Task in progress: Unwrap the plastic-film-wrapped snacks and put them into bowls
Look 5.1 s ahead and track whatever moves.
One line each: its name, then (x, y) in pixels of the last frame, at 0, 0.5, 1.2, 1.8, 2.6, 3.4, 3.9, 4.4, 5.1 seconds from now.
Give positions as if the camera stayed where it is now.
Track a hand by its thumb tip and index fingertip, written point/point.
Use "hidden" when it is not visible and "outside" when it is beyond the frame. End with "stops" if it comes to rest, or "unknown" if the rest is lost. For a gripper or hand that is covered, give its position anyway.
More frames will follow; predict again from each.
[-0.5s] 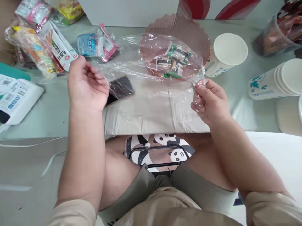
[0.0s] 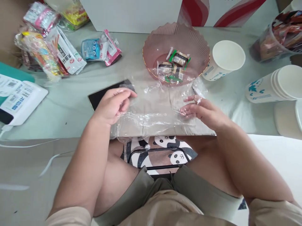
clear plastic film sheet: (158, 105) (157, 114) (155, 118) (150, 105) (155, 109) (159, 112) (156, 103) (159, 109) (159, 98)
left hand: (132, 93)/(134, 95) (135, 107)/(141, 94) (136, 89)/(136, 94) (113, 72)/(110, 76) (117, 85)/(108, 84) (123, 117)/(120, 91) (119, 99)/(110, 73) (122, 100)/(115, 83) (102, 83)/(109, 91)
right hand: (185, 105)/(187, 102) (196, 89)/(196, 101) (189, 100)/(198, 112) (185, 105)/(188, 88) (208, 90)/(208, 86) (206, 104)/(207, 96) (197, 108)/(194, 91) (197, 104)/(193, 103) (207, 99)/(207, 104)

